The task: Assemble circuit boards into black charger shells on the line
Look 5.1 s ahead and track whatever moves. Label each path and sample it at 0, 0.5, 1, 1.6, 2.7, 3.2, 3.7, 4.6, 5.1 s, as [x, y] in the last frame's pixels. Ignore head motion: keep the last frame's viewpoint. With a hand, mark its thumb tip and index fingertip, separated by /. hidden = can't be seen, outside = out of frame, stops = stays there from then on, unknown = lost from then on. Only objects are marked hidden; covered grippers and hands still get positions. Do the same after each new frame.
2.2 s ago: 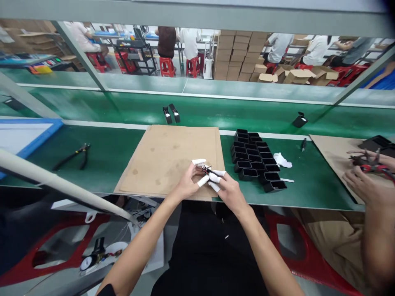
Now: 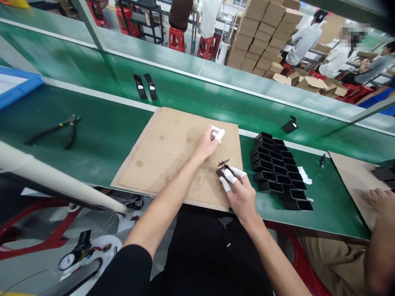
black charger shell with circuit board: [224, 173] [221, 175] [221, 177] [221, 176] [220, 178] [228, 182] stops
right hand: [225, 180]/[223, 170] [227, 182]/[225, 175] [223, 181]/[229, 169] [223, 177]/[219, 173] [229, 182]/[222, 172] [232, 186]/[224, 173] [229, 182]/[226, 171] [227, 179]/[231, 173] [231, 184]/[231, 172]

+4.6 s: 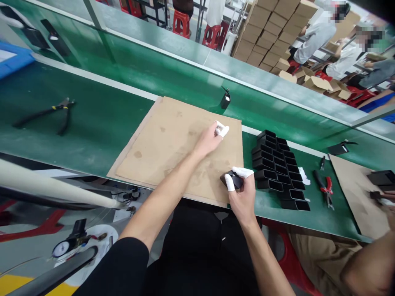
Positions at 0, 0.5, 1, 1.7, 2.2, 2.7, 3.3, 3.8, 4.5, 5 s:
black charger shell with circuit board: [231, 180] [230, 180] [231, 179] [271, 186] [234, 178] [233, 179] [244, 172] [235, 176] [232, 178] [279, 184]
right hand: [228, 176]/[233, 171] [233, 182]/[233, 169] [230, 188]/[231, 180] [274, 186]/[264, 179] [238, 185]/[236, 179] [239, 187]/[237, 177] [242, 184]/[246, 173] [232, 182]/[230, 172] [230, 183]/[228, 174] [288, 188]/[270, 177]

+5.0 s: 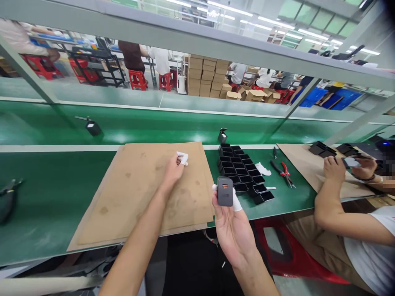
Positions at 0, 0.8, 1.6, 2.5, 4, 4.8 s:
black charger shell with circuit board: [225, 192] [219, 190] [202, 198] [196, 200] [215, 193] [200, 197]
right hand: [232, 191]/[218, 188] [229, 193]/[220, 191] [207, 203]/[203, 195] [201, 203]/[199, 197] [221, 188]/[218, 188] [205, 196]/[210, 194]

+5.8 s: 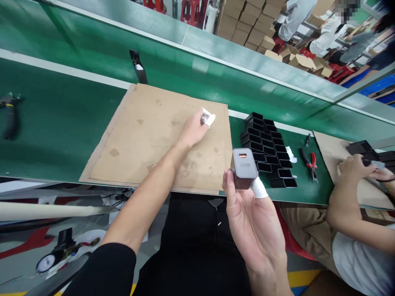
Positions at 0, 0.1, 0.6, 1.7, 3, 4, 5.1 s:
black charger shell with circuit board: [244, 168] [244, 168] [237, 166] [219, 169] [265, 166] [314, 154] hidden
left hand: [213, 118]/[210, 120] [213, 117]/[210, 120] [213, 118]/[210, 120] [211, 119]/[209, 121] [211, 120]/[210, 120] [276, 173]/[272, 140] unknown
right hand: [249, 172]/[244, 157] [249, 171]/[243, 156] [241, 170]/[239, 155] [219, 174]/[223, 171] [255, 170]/[251, 162] [262, 150]/[253, 148] unknown

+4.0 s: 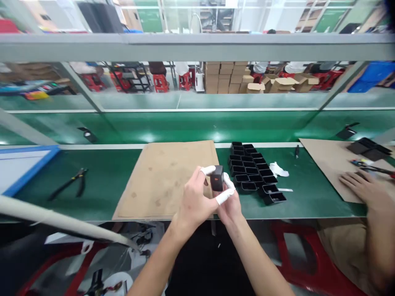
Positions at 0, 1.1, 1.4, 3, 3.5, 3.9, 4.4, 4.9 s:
black charger shell with circuit board: [217, 178] hidden outside [172, 134] stops
left hand: [227, 191]/[217, 171] outside outside/[222, 256] unknown
right hand: [224, 176]/[220, 175] [208, 276]/[205, 254] [235, 261]/[214, 223] unknown

